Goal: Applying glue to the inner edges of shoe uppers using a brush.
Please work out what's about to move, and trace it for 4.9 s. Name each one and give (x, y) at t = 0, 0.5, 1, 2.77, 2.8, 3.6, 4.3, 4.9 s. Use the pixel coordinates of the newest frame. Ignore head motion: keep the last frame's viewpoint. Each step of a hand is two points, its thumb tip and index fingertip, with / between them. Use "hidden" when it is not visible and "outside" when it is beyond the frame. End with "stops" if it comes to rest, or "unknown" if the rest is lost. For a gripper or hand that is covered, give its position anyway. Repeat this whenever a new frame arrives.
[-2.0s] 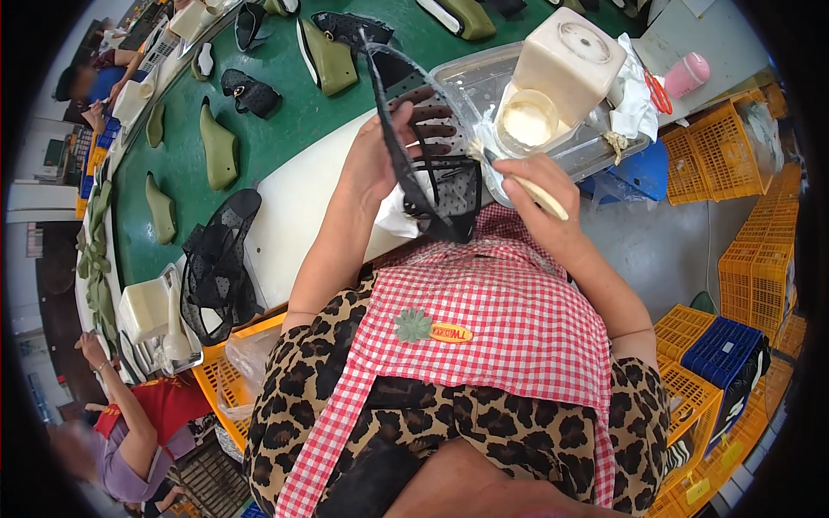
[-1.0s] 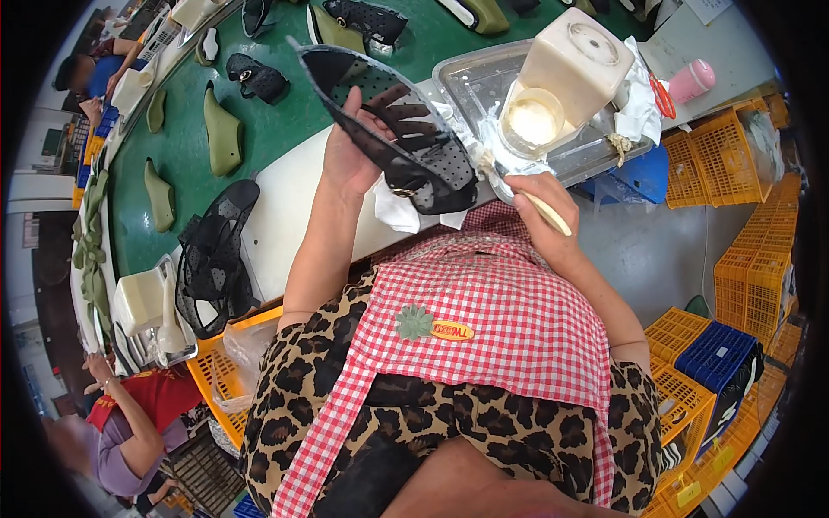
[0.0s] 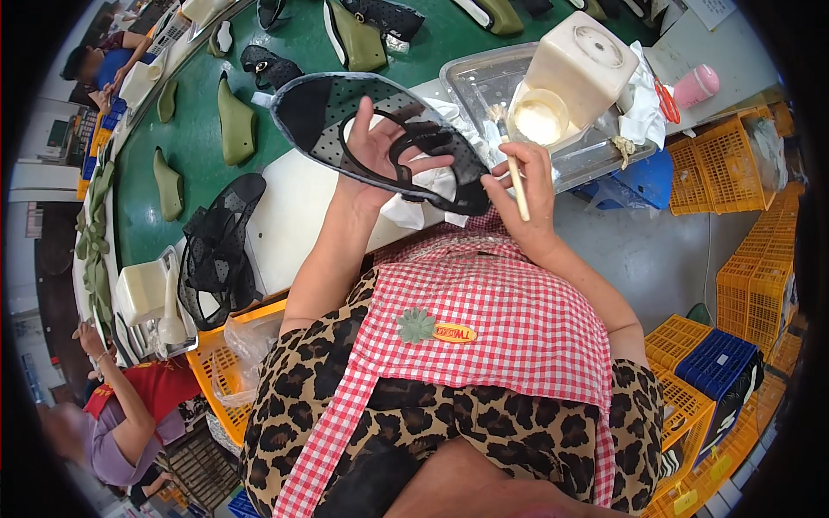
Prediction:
wooden-handled glue brush: (513, 166) (498, 179) (528, 194) (513, 200) (516, 198) (502, 210) (513, 163) (483, 103)
black dotted mesh shoe upper: (382, 140) (389, 137) (366, 121) (384, 181) (382, 184) (375, 175) (348, 173) (422, 156)
left hand: (363, 97)/(421, 110) (371, 89)/(431, 112) (331, 90)/(404, 100) (362, 144)/(434, 115) (355, 143)/(433, 115) (327, 142)/(406, 100) (299, 130)/(385, 110) (426, 127)/(438, 142)
right hand: (494, 180)/(503, 148) (492, 178)/(491, 162) (521, 194)/(519, 182) (502, 203)/(498, 193) (507, 200)/(504, 190) (492, 217)/(486, 204) (507, 170)/(501, 156) (467, 137)/(436, 109)

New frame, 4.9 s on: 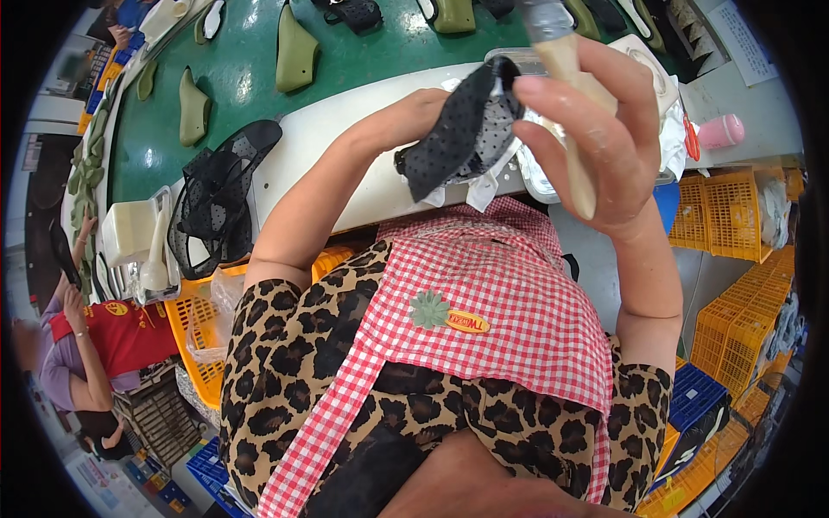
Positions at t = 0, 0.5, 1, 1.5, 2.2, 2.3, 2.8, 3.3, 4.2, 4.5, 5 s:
wooden-handled glue brush: (565, 91) (567, 49) (637, 56) (569, 108) (544, 128) (550, 131) (570, 95) (593, 149) (614, 158) (588, 148) (598, 163)
black dotted mesh shoe upper: (464, 129) (488, 137) (442, 62) (229, 47) (228, 59) stops
black dotted mesh shoe upper: (222, 194) (222, 194) (222, 194) (222, 194) (217, 190) (211, 185) (331, 137) (444, 222) (434, 184) (445, 178) (455, 150)
left hand: (468, 103)/(474, 121) (407, 133)/(430, 122) (329, 90)/(336, 85) (202, 74)/(204, 77) (215, 186)/(207, 176) (209, 181)/(202, 173) (305, 100)/(332, 75) (454, 173)/(490, 123) (500, 145)/(510, 142) (503, 157)/(520, 157) (514, 161)/(527, 171)
right hand: (534, 119)/(526, 82) (557, 86)/(539, 48) (604, 78)/(614, 40) (558, 121)/(554, 99) (531, 137)/(531, 121) (537, 138)/(535, 123) (535, 131)/(555, 88) (564, 165)/(585, 138) (602, 155)/(606, 144) (584, 150)/(587, 143) (587, 165)/(592, 150)

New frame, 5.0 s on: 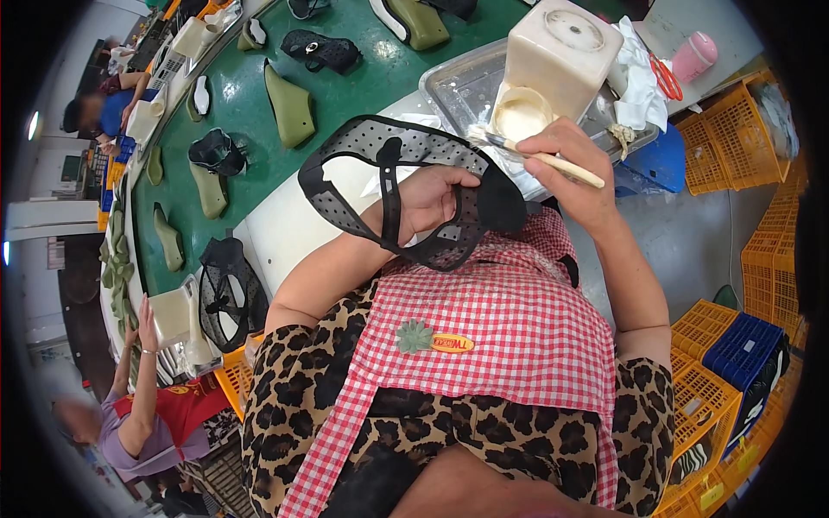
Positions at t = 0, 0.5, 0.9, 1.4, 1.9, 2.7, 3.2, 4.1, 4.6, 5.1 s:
wooden-handled glue brush: (538, 157) (531, 173) (545, 174) (555, 179) (559, 179) (542, 181) (511, 177) (517, 137) (515, 166) (497, 196)
black dotted mesh shoe upper: (409, 192) (409, 189) (401, 189) (398, 184) (401, 178) (417, 208) (421, 180) (407, 191) (402, 181) (387, 175)
left hand: (473, 180)/(490, 185) (462, 184)/(470, 185) (450, 169)/(457, 161) (451, 145)/(457, 131) (447, 137)/(455, 124) (440, 129)/(454, 86) (411, 90)/(438, 75) (436, 124)/(439, 107) (425, 117)/(424, 98) (405, 109)/(402, 88)
right hand: (527, 163)/(526, 146) (526, 181)/(523, 167) (533, 180)/(534, 167) (550, 183)/(553, 171) (554, 178)/(554, 168) (530, 188)/(533, 176) (494, 170)/(501, 162) (505, 144)/(506, 128) (500, 171)/(503, 155) (490, 200)/(489, 187)

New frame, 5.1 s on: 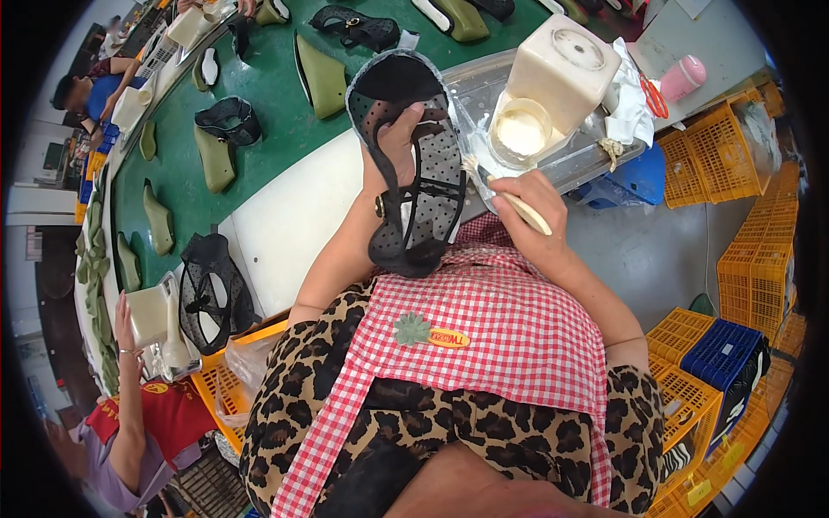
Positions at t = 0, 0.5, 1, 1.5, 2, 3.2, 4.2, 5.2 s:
wooden-handled glue brush: (505, 194) (508, 159) (512, 161) (522, 167) (505, 194) (497, 196) (496, 204) (517, 192)
black dotted mesh shoe upper: (409, 163) (418, 150) (417, 157) (416, 153) (396, 144) (406, 165) (415, 210) (400, 201)
left hand: (421, 105)/(419, 85) (392, 88)/(391, 72) (395, 110)/(439, 131) (383, 108)/(429, 111) (358, 105)/(413, 109) (356, 143)/(451, 143) (373, 197)/(456, 159) (366, 202)/(407, 131)
right hand: (499, 197)/(499, 185) (483, 179)/(499, 148) (491, 180)/(504, 148) (512, 169)/(512, 153) (498, 196)/(498, 183) (488, 198)/(489, 189) (486, 206)/(484, 197) (502, 194)/(494, 186)

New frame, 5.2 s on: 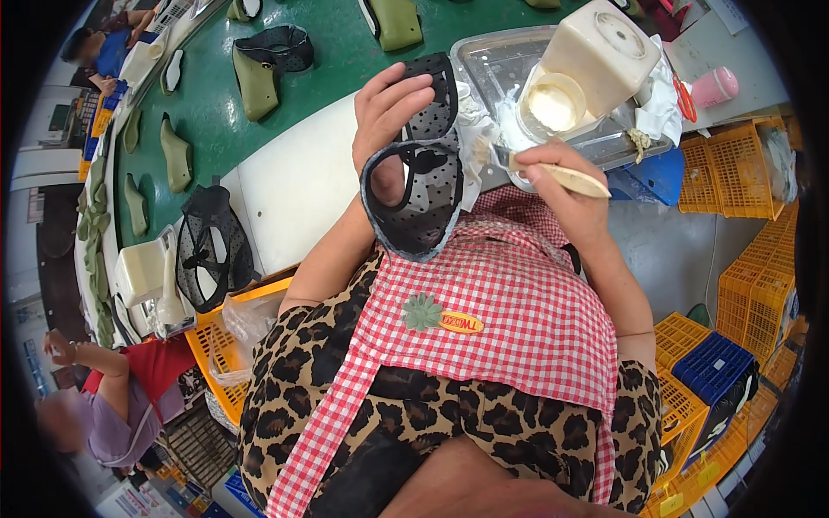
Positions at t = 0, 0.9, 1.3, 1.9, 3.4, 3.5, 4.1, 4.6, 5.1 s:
wooden-handled glue brush: (541, 171) (511, 196) (507, 148) (464, 85) (495, 103) (494, 109) (482, 114) (511, 55) (550, 139)
black dotted mesh shoe upper: (414, 166) (373, 146) (360, 172) (396, 151) (225, 94) stops
black dotted mesh shoe upper: (212, 246) (212, 246) (212, 246) (212, 246) (212, 246) (212, 246) (199, 250) (357, 171) (421, 192)
left hand: (380, 164)/(431, 92) (330, 160)/(369, 69) (311, 163)/(382, 83) (401, 139)/(420, 114) (177, 138)/(183, 138) (169, 157)/(175, 157) (185, 256)/(187, 249) (296, 147)/(324, 130) (465, 203)/(484, 129)
right hand: (526, 171)/(518, 161) (500, 204)/(491, 193) (499, 154)/(489, 146) (458, 122)/(429, 97) (490, 117)/(472, 95) (492, 125)/(475, 106) (469, 123)/(461, 105) (478, 97)/(479, 48) (522, 155)/(528, 136)

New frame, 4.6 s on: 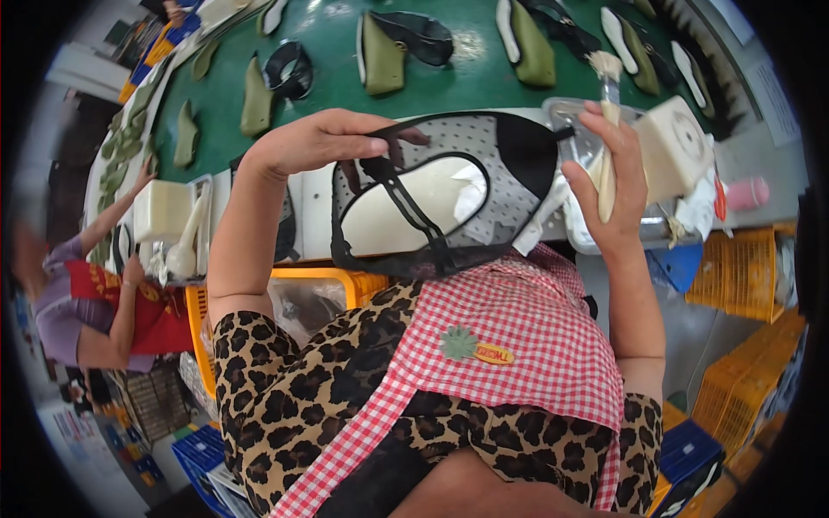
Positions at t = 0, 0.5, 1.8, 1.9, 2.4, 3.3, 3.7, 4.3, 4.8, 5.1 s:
wooden-handled glue brush: (607, 136) (606, 213) (617, 245) (603, 252) (620, 216) (599, 212) (615, 236) (622, 240) (602, 248) (618, 229)
black dotted mesh shoe upper: (443, 192) (475, 227) (442, 213) (456, 191) (479, 177) (470, 175) (480, 170) (489, 170) (484, 194) (489, 211)
left hand: (386, 147)/(411, 140) (526, 251)/(550, 187) (503, 198)/(512, 188) (515, 199)/(528, 186) (526, 208)/(539, 200) (523, 191)/(536, 180) (534, 173)/(547, 161) (544, 169)/(558, 155) (542, 162)/(556, 143) (545, 165)/(563, 142)
right hand: (566, 161)/(585, 121) (577, 220)/(589, 205) (606, 245)/(609, 239) (595, 246)/(597, 240) (605, 219)/(614, 203) (587, 214)/(595, 201) (606, 233)/(616, 222) (615, 236)/(621, 228) (596, 244)/(598, 235) (610, 225)/(612, 216)

